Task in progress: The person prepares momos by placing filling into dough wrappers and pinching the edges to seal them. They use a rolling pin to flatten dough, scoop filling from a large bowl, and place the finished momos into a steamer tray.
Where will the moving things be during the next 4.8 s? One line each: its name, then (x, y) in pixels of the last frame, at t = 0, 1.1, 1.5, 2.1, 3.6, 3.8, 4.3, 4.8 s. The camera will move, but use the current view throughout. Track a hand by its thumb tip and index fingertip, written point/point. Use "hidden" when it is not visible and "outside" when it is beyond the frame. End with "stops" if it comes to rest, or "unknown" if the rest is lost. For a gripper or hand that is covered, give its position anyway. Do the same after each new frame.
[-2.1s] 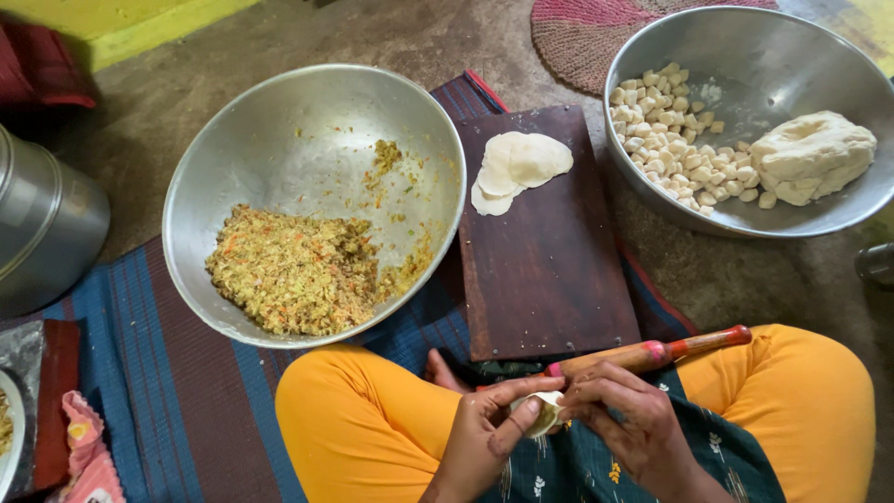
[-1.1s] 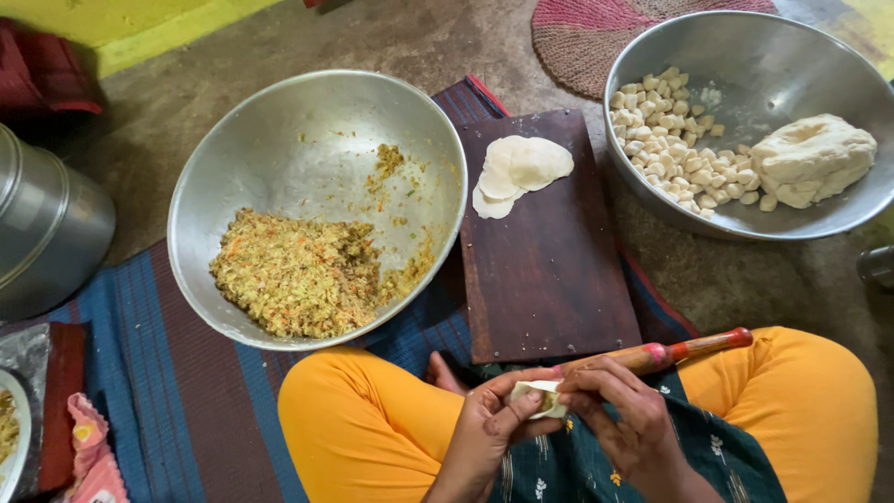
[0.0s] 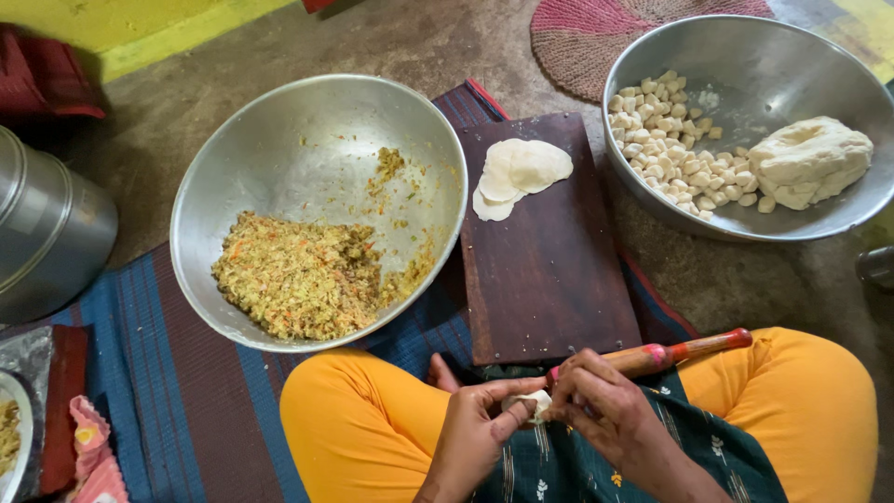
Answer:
white filled momo: (535, 407) (534, 399) (538, 403) (533, 407) (531, 406) (529, 401) (528, 406) (527, 384)
left hand: (535, 406)/(544, 385) (537, 396)/(548, 382) (539, 401)/(550, 383) (532, 400)/(546, 389) (500, 363)/(549, 392) (492, 363)/(547, 389) (490, 356)/(545, 389) (499, 355)/(541, 378)
right hand: (557, 413)/(556, 401) (559, 415)/(551, 398) (562, 412)/(552, 396) (558, 415)/(537, 385) (549, 403)/(552, 391) (548, 403)/(552, 395) (543, 405)/(547, 395) (545, 396)/(547, 380)

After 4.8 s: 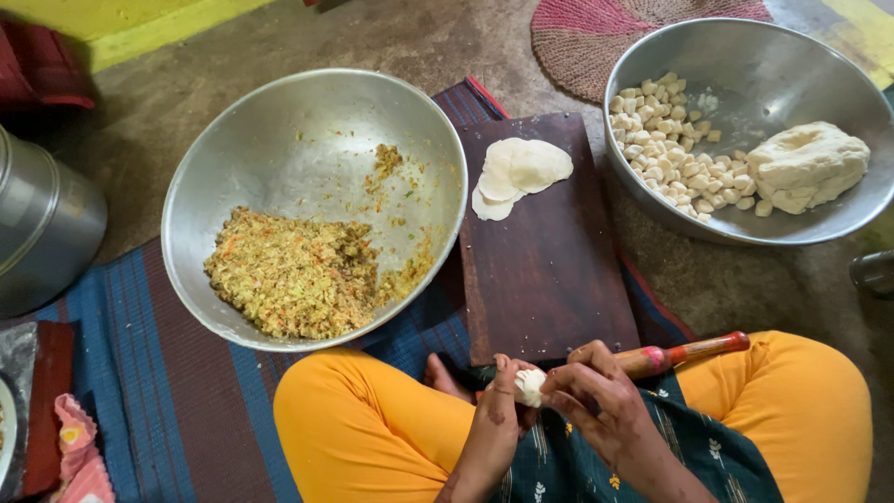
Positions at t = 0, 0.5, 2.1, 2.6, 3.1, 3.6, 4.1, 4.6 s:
round white dough wrapper: hidden hidden (531, 150) (529, 163) (529, 176) (537, 178) (417, 200) (341, 252)
left hand: (502, 357)/(544, 381) (512, 364)/(548, 380) (0, 168)/(20, 170) (259, 236)/(269, 220) (348, 254)/(358, 248) (361, 258)/(373, 256) (336, 245)/(364, 238) (324, 253)/(325, 249)
right hand: (548, 399)/(551, 383) (549, 401)/(548, 387) (540, 161)/(544, 135) (538, 174)/(539, 156) (530, 171)/(529, 157) (537, 179)/(545, 173) (422, 201)/(411, 186) (413, 278)/(433, 264)

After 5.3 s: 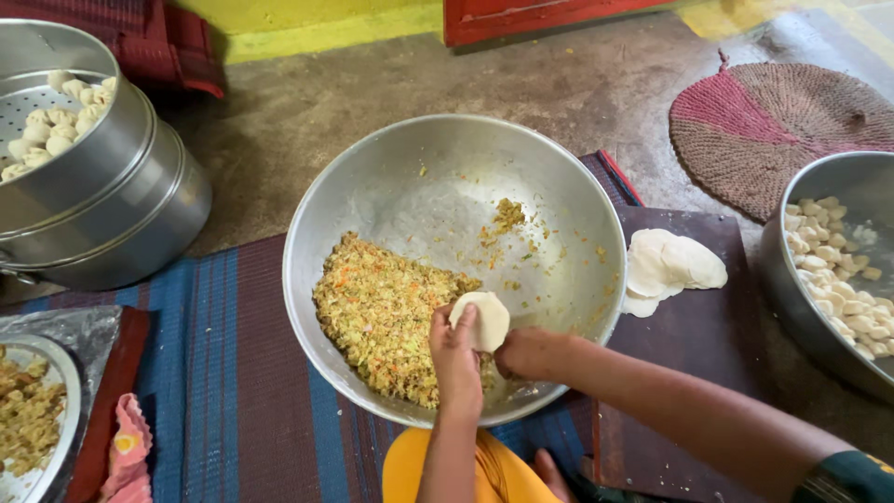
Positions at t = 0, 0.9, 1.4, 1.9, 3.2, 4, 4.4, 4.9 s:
round white dough wrapper: (481, 320) (468, 321) (486, 328) (494, 324) (496, 325) (504, 325) (492, 327) (507, 347)
pinch of yellow vegetable filling: hidden (511, 328) (493, 310) (495, 317) (498, 322) (506, 328) (493, 325) (508, 345)
left hand: (469, 310)/(471, 310) (448, 315)/(452, 304) (456, 316)/(475, 308) (485, 327)/(489, 311) (473, 314)/(486, 307) (483, 320)/(492, 312) (489, 326)/(495, 309) (504, 338)/(510, 326)
right hand: (519, 376)/(515, 374) (517, 333)/(511, 328) (544, 272)/(496, 291) (508, 327)/(487, 300) (533, 319)/(526, 308) (500, 342)/(516, 316) (515, 332)/(508, 322) (550, 344)/(541, 325)

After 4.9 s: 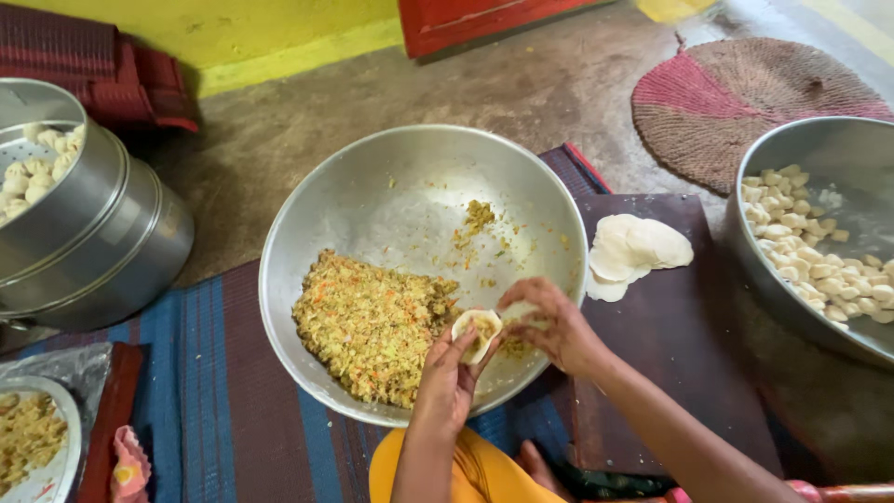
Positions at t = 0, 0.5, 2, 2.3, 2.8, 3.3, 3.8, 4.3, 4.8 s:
round white dough wrapper: (476, 334) (566, 447) outside outside outside outside outside outside outside
pinch of yellow vegetable filling: (478, 333) (564, 440) outside outside hidden hidden hidden hidden hidden
left hand: (472, 326)/(479, 314) (570, 437)/(578, 408) outside outside outside outside outside outside/(711, 501) outside
right hand: (516, 327)/(506, 310) (594, 436)/(591, 409) outside outside outside outside outside outside outside

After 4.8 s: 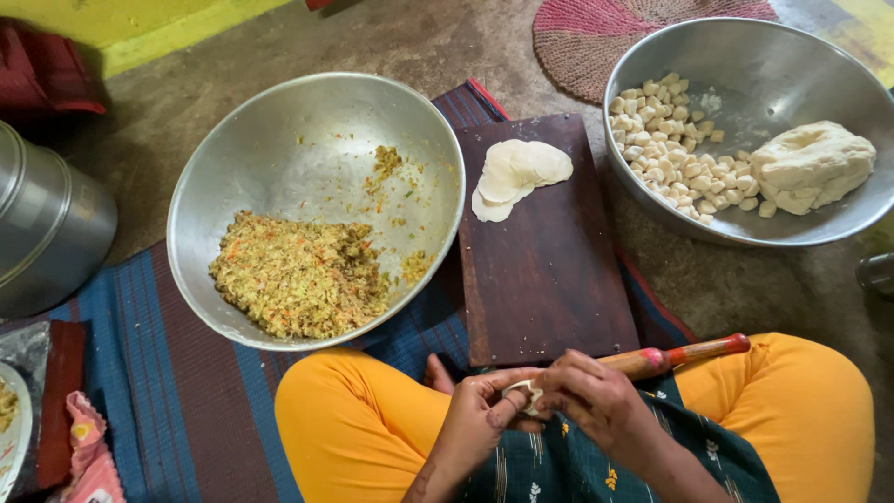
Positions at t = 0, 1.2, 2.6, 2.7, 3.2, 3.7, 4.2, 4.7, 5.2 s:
round white dough wrapper: (525, 398) (537, 387) (540, 384) (538, 386) (532, 385) (520, 382) (519, 395) (389, 351) hidden
left hand: (530, 389)/(547, 376) (536, 381)/(549, 360) (507, 356)/(553, 377) (500, 354)/(554, 377) (500, 352)/(550, 382) (477, 341)/(537, 367) (486, 350)/(535, 390) (374, 331)/(391, 334) outside
right hand: (549, 403)/(547, 390) (553, 393)/(550, 374) (550, 382)/(557, 369) (547, 378)/(552, 374) (546, 383)/(546, 370) (542, 388)/(538, 377) (548, 398)/(532, 384) (523, 339)/(510, 328) (506, 268)/(496, 265)

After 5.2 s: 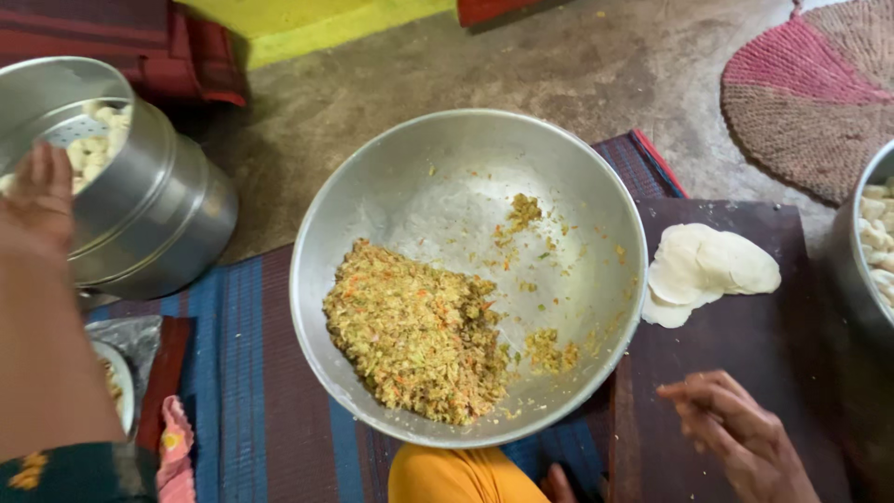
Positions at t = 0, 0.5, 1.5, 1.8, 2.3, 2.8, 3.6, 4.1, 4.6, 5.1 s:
round white dough wrapper: (740, 263) (740, 263) (727, 262) (723, 262) (722, 261) (721, 261) (667, 275) (553, 307) (484, 327) (493, 326)
left hand: outside/(41, 154) (456, 293)/(462, 284) (490, 315)/(506, 301) (492, 315)/(507, 302) (495, 315)/(510, 303) (497, 315)/(512, 303) (491, 312)/(520, 303) (440, 315)/(472, 307) (481, 296)/(478, 282) (493, 320)/(492, 301)
right hand: (689, 408)/(670, 396) (728, 278)/(735, 261) (727, 281)/(736, 270) (714, 280)/(734, 268) (719, 274)/(735, 265) (714, 276)/(731, 264) (668, 255)/(658, 250) (537, 346)/(541, 322) (540, 379)/(539, 359) (548, 374)/(541, 368)

